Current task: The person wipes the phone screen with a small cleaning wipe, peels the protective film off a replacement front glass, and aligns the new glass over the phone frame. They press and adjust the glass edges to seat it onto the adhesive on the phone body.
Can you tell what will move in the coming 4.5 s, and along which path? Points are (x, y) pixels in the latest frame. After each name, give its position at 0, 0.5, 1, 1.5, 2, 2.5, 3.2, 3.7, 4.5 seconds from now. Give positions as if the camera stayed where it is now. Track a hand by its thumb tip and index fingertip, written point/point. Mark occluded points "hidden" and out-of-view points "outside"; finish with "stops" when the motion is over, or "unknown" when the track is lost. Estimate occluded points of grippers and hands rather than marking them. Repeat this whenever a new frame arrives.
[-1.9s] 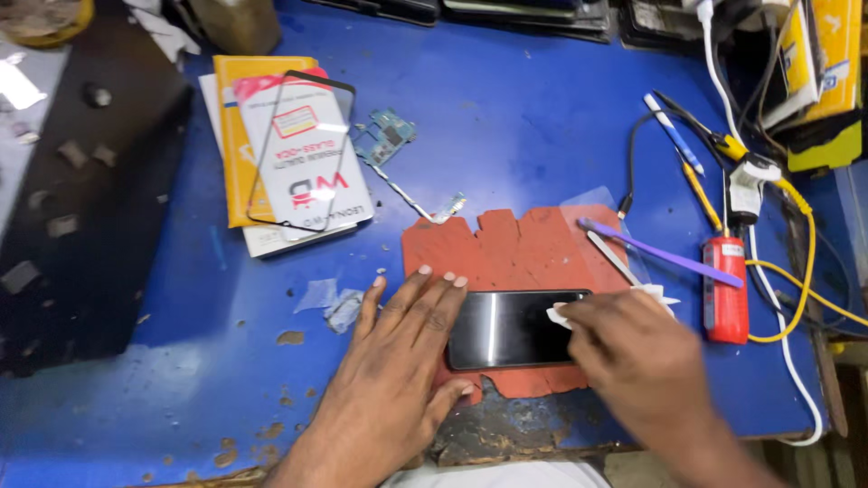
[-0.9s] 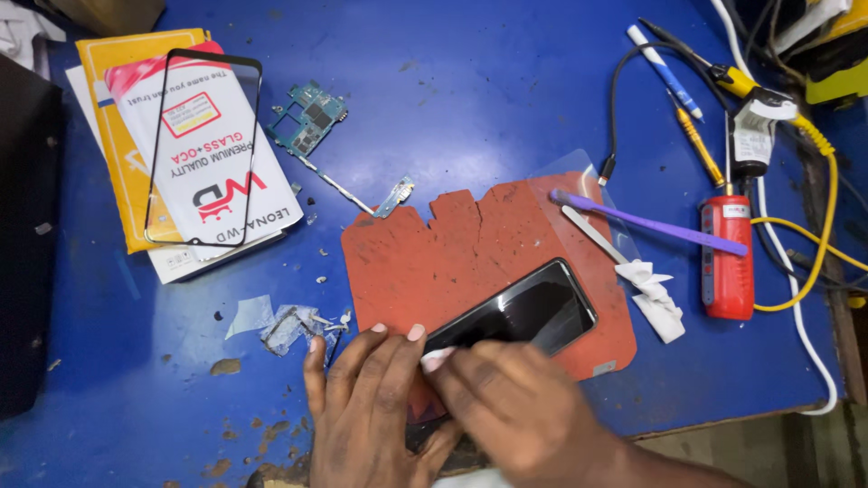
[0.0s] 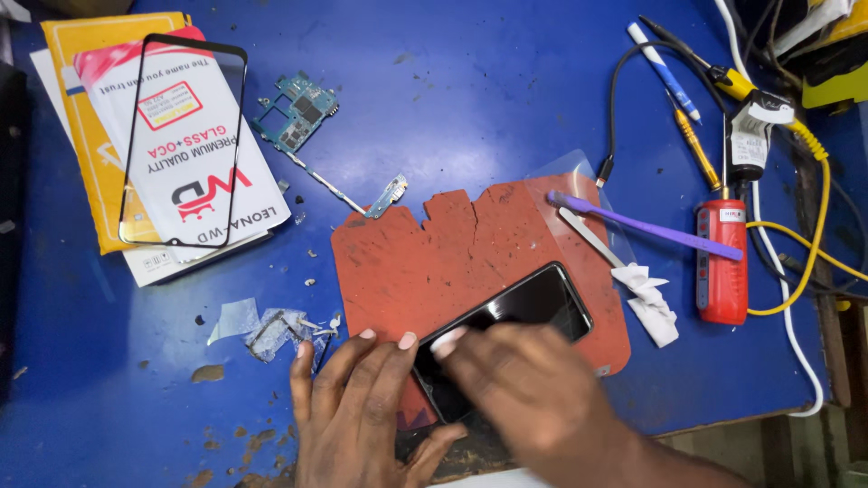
small white cleaning wipe: (446, 343) (556, 292) (559, 342) (458, 418) (469, 381) (532, 287) (425, 350) (441, 369) (454, 408)
left hand: (461, 428)/(402, 342) (456, 431)/(400, 339) (456, 430)/(399, 338) (448, 441)/(404, 349) (449, 433)/(399, 345) (453, 435)/(398, 341) (457, 433)/(401, 334) (463, 433)/(410, 329) (455, 439)/(416, 330)
right hand: (484, 387)/(460, 341) (574, 315)/(562, 293) (574, 366)/(567, 339) (493, 424)/(479, 397) (483, 420)/(479, 399) (543, 307)/(536, 285) (454, 375)/(427, 355) (471, 398)/(446, 375) (492, 447)/(461, 423)

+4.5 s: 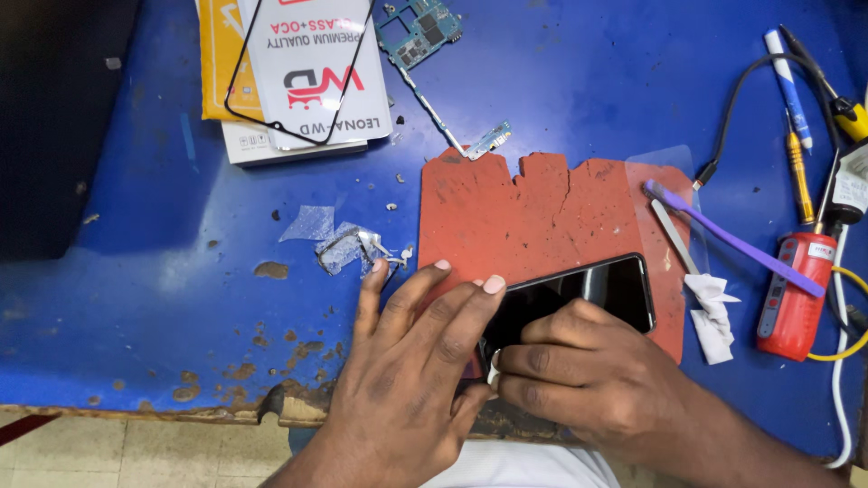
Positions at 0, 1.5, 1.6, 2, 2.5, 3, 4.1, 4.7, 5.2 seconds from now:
black smartphone: (563, 312) (553, 315) (558, 314) (554, 314) (555, 314) (546, 318) stops
small white cleaning wipe: (495, 367) (549, 341) (617, 324) (501, 330) (634, 302) (478, 309) (628, 371) (530, 289) (481, 303)
left hand: (483, 398)/(488, 280) (484, 378)/(480, 270) (488, 377)/(479, 268) (483, 378)/(479, 267) (489, 378)/(478, 268) (482, 379)/(466, 265) (480, 384)/(462, 274) (485, 381)/(466, 268) (482, 386)/(466, 263)
right hand: (526, 412)/(502, 382) (586, 372)/(571, 350) (651, 353)/(630, 335) (534, 356)/(514, 332) (660, 323)/(631, 306) (510, 331)/(503, 316) (659, 371)/(645, 368) (568, 304)/(545, 294) (518, 315)/(482, 298)

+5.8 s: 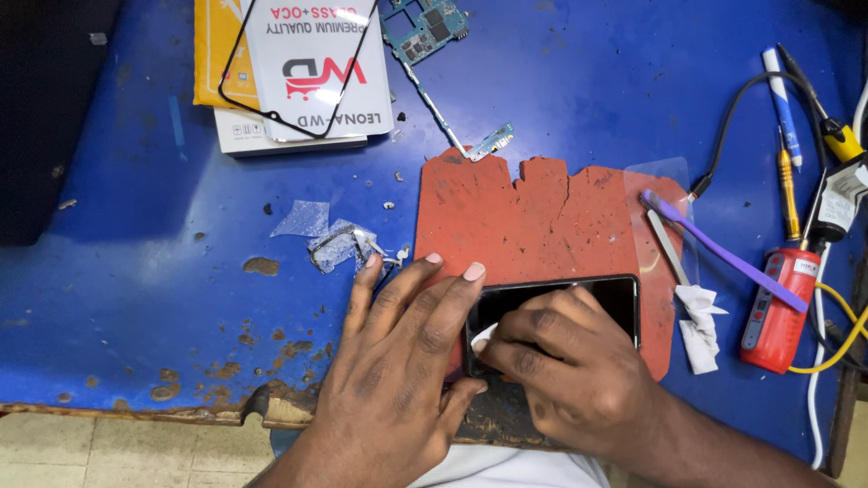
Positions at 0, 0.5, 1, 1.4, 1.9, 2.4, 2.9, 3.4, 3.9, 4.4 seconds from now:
small white cleaning wipe: (481, 339) (477, 367) (581, 351) (643, 343) (620, 318) (600, 295) (612, 359) (470, 368) (595, 350) (736, 271)
left hand: (476, 389)/(467, 271) (466, 389)/(476, 276) (476, 386)/(472, 274) (474, 385)/(472, 277) (476, 388)/(463, 266) (476, 385)/(462, 271) (471, 387)/(458, 272) (463, 386)/(472, 274) (473, 387)/(468, 276) (474, 374)/(482, 251)
right hand: (506, 363)/(489, 346) (512, 407)/(493, 380) (613, 371)/(598, 363) (685, 358)/(659, 349) (504, 332)/(501, 324) (632, 305)/(616, 301) (644, 370)/(632, 366) (515, 406)/(499, 388) (626, 374)/(615, 364) (774, 294)/(758, 259)

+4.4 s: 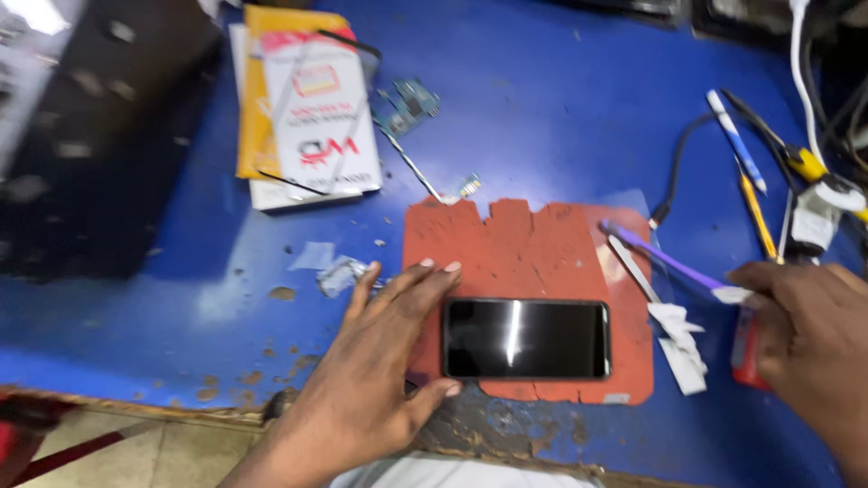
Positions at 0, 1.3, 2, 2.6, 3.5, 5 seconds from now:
small white cleaning wipe: (732, 294) (860, 266) (767, 170) stops
black-bordered replacement front glass: (312, 114) (347, 163) (414, 250) (462, 295) hidden (421, 444)
left hand: (454, 385)/(447, 274) (340, 249)/(224, 112) (385, 330)/(307, 215) (319, 383)/(208, 325) (339, 389)/(335, 375) (350, 398)/(335, 389)
right hand: (771, 315)/(744, 280) outside outside (474, 340)/(459, 238) unknown

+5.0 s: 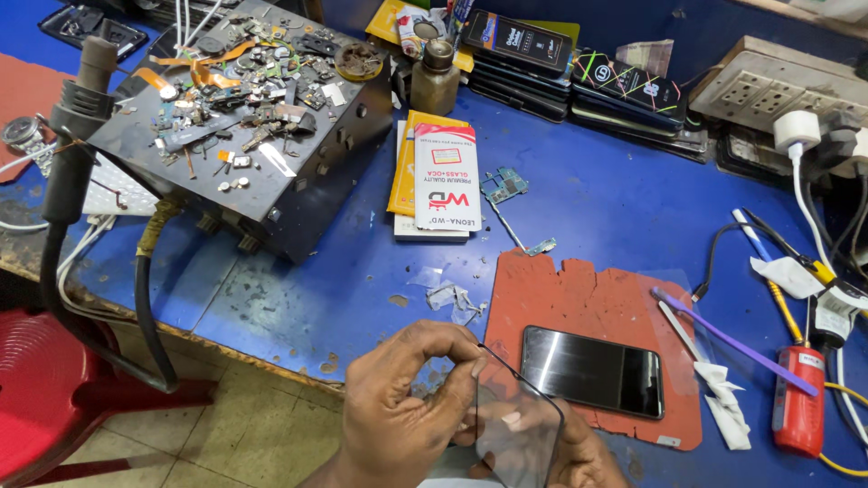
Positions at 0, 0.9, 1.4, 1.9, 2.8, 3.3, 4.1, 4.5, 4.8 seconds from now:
black-bordered replacement front glass: (515, 424) (520, 403) (619, 281) (838, 249) (588, 377) (591, 382) (590, 380) (587, 370) (586, 372)
clear protective film: hidden hidden (595, 343) (572, 277) (541, 193) stops
left hand: (476, 364)/(470, 351) (482, 339)/(473, 325) (566, 385)/(575, 370) (587, 220)/(582, 218) (495, 338)/(488, 324) (488, 360)/(491, 345) (504, 378)/(503, 337) (542, 411)/(541, 330) (543, 412)/(541, 328)
right hand: (550, 452)/(515, 417) (548, 467)/(517, 392) (675, 339)/(605, 288) outside/(843, 239) (613, 431)/(604, 373) (615, 440)/(603, 379) stops

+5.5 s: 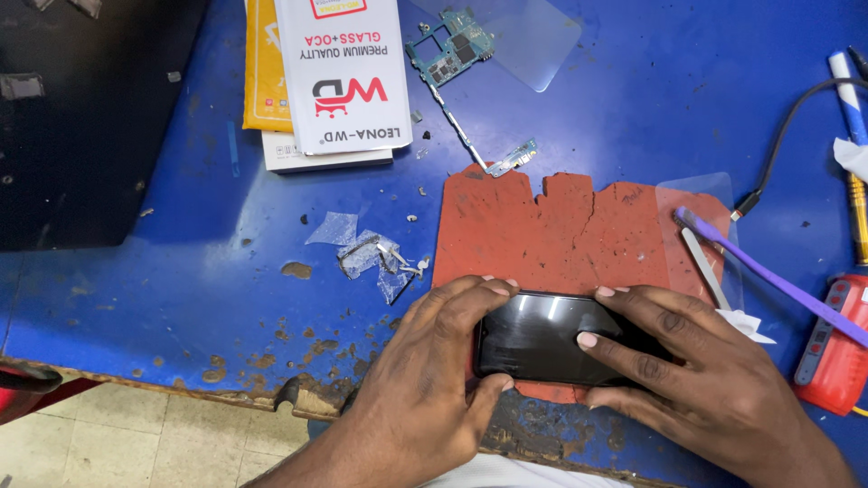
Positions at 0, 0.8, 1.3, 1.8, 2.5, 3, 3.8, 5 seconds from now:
black smartphone: (567, 340) (573, 341) (575, 341) (575, 341) (573, 346) (568, 346) (607, 375) (801, 434)
black-bordered replacement front glass: (567, 339) (568, 341) (568, 341) (568, 341) (569, 346) (566, 345) (596, 370) (734, 402)
left hand: (506, 383)/(497, 290) (505, 387)/(495, 292) (507, 387)/(497, 298) (506, 386)/(496, 299) (499, 382)/(477, 303) (497, 383)/(475, 304) (535, 420)/(531, 333) outside
right hand: (594, 406)/(585, 334) (593, 411)/(587, 338) (593, 414)/(586, 324) (594, 414)/(589, 319) (682, 411)/(684, 384) (674, 414)/(674, 382) (655, 405)/(701, 346) (636, 431)/(724, 328)

